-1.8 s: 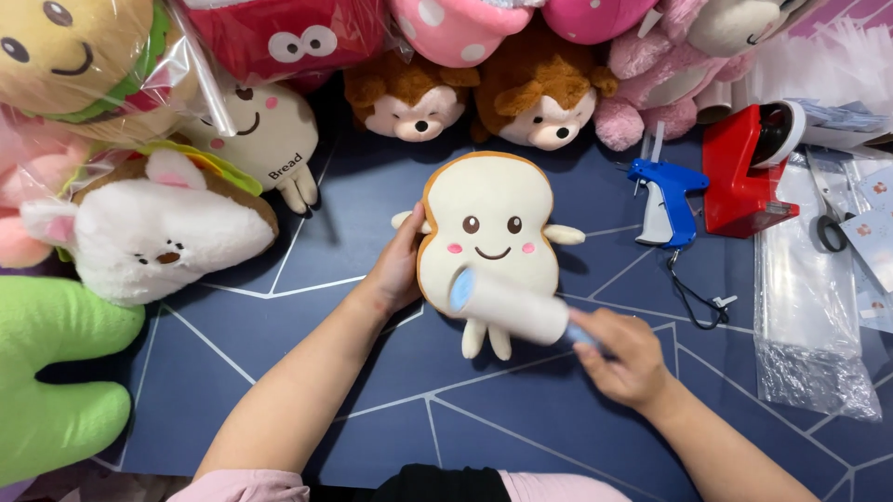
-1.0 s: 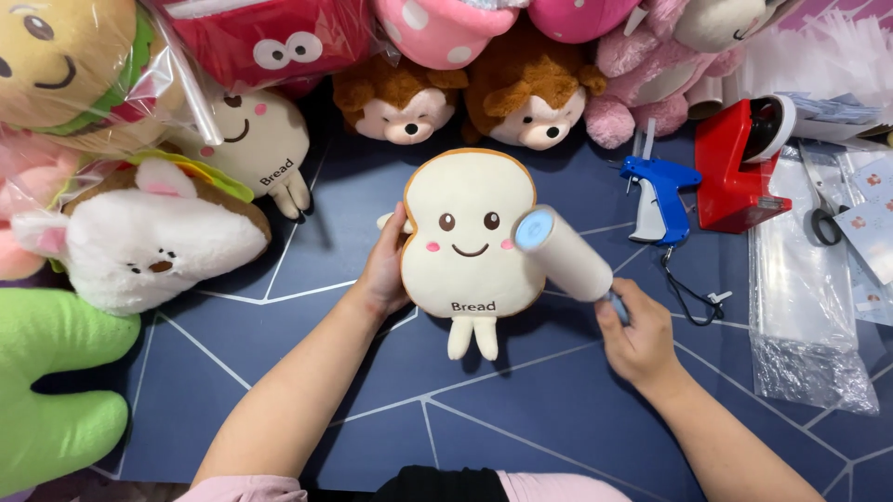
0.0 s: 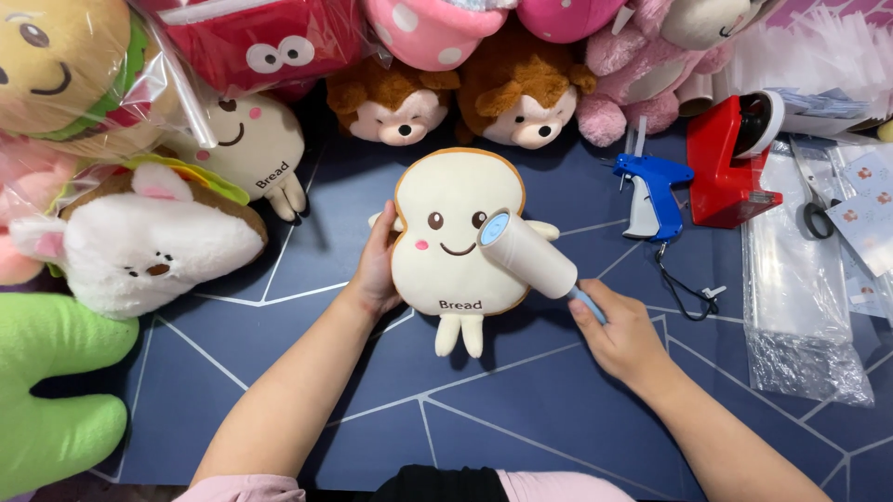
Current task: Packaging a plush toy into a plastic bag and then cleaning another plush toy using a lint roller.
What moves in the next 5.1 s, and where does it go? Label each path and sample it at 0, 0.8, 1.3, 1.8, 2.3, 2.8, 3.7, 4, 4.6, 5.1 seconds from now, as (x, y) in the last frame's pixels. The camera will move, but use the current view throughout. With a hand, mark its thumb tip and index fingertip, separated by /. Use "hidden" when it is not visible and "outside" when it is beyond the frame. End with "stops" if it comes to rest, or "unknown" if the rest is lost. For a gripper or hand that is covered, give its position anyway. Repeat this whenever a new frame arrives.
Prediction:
bread slice plush toy: (460, 233) (473, 233) (470, 265) (472, 271) (471, 270) (468, 259) (467, 251) (470, 249) (456, 232) (448, 230)
white lint roller with blue handle: (536, 261) (528, 274) (516, 241) (523, 216) (506, 225) (543, 217) (461, 329) (496, 313) (466, 344) (515, 291)
left hand: (396, 196)/(451, 207) (413, 206)/(453, 212) (421, 217)/(468, 224) (424, 221)/(462, 213) (405, 214)/(469, 229) (410, 206)/(453, 200) (409, 211)/(448, 213) (417, 208)/(460, 220) (398, 192)/(449, 207) (391, 193)/(444, 202)
right hand: (575, 304)/(571, 299) (600, 315)/(591, 287) (589, 300)/(570, 269) (594, 286)/(577, 251) (585, 293)/(566, 258) (602, 281)/(586, 254) (537, 356)/(514, 337) (563, 350)/(549, 313) (543, 362)/(518, 341) (573, 331)/(560, 304)

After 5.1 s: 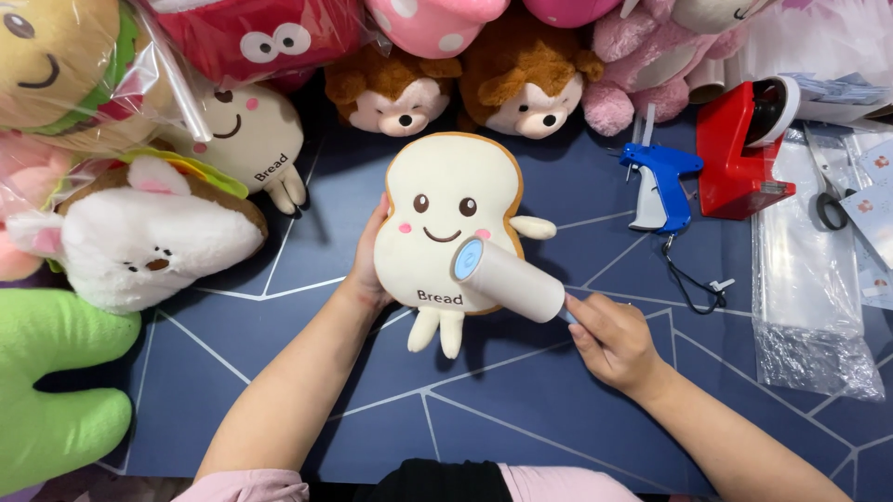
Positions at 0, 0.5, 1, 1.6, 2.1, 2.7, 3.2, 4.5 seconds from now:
bread slice plush toy: (449, 223) (460, 222) (474, 228) (476, 227) (454, 214) (468, 222) stops
white lint roller with blue handle: (518, 284) (522, 306) (463, 326) (462, 323) (522, 253) (527, 249) (466, 355) (477, 314)
left hand: (390, 185)/(444, 194) (395, 188)/(451, 194) (404, 208)/(430, 186) (410, 214)/(427, 183) (387, 183)/(439, 189) (404, 193)/(457, 202) (400, 191)/(452, 197) (423, 215)/(429, 179)
right hand: (576, 324)/(563, 298) (581, 338)/(573, 309) (542, 353)/(514, 330) (540, 351)/(517, 326) (573, 308)/(562, 278) (581, 306)/(572, 277) (543, 362)/(516, 336) (548, 332)/(534, 309)

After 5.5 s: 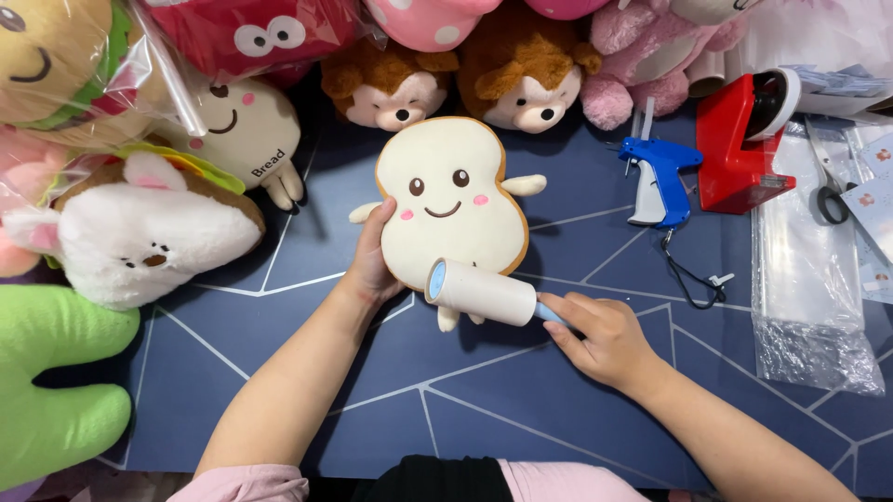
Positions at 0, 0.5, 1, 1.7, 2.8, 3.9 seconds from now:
bread slice plush toy: (449, 205) (454, 208) (463, 213) (474, 215) (498, 245) (501, 264)
white lint roller with blue handle: (491, 296) (536, 228) (467, 336) (460, 320) (665, 177) (656, 236)
left hand: (394, 187)/(439, 196) (400, 187)/(443, 198) (392, 193)/(445, 184) (407, 199)/(448, 204) (441, 236)/(450, 199) (430, 286)/(460, 228)
right hand: (548, 321)/(535, 301) (579, 290)/(576, 264) (541, 351)/(526, 334) (537, 349)/(510, 331) (643, 243)/(619, 261) (591, 335)/(592, 338)

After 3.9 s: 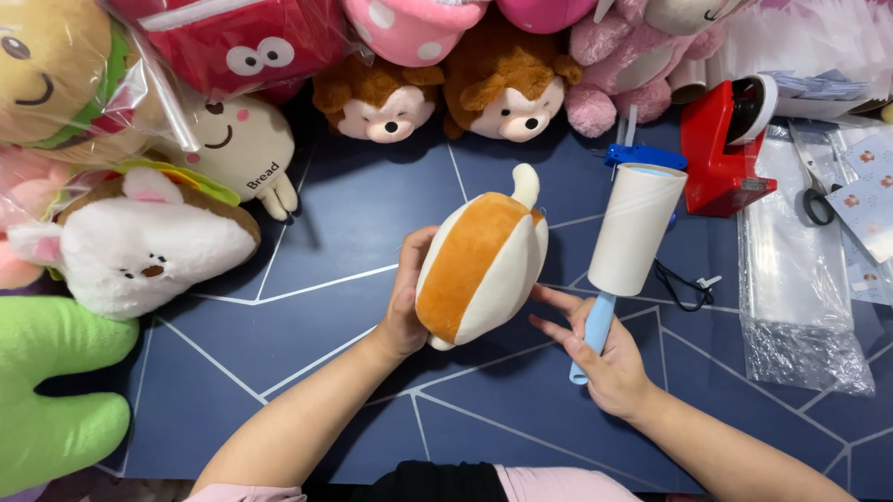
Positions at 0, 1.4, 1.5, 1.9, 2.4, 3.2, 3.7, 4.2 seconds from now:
bread slice plush toy: (481, 269) (487, 247) (487, 251) (470, 253) stops
white lint roller with blue handle: (632, 240) (603, 195) (577, 203) (505, 273) (462, 343) (475, 319) (512, 235) (452, 349)
left hand: (412, 291)/(444, 235) (459, 297)/(438, 198) (456, 289)/(442, 207) (415, 229)/(442, 204) (416, 221)/(440, 197) (416, 223)/(437, 201) (417, 220)/(446, 200) (415, 214)/(462, 223)
right hand: (572, 338)/(573, 341) (603, 256)/(617, 235) (611, 260)/(618, 234) (560, 319)/(552, 293) (535, 362)/(514, 338) (544, 348)/(525, 322) (580, 287)/(565, 254) (537, 374)/(504, 348)

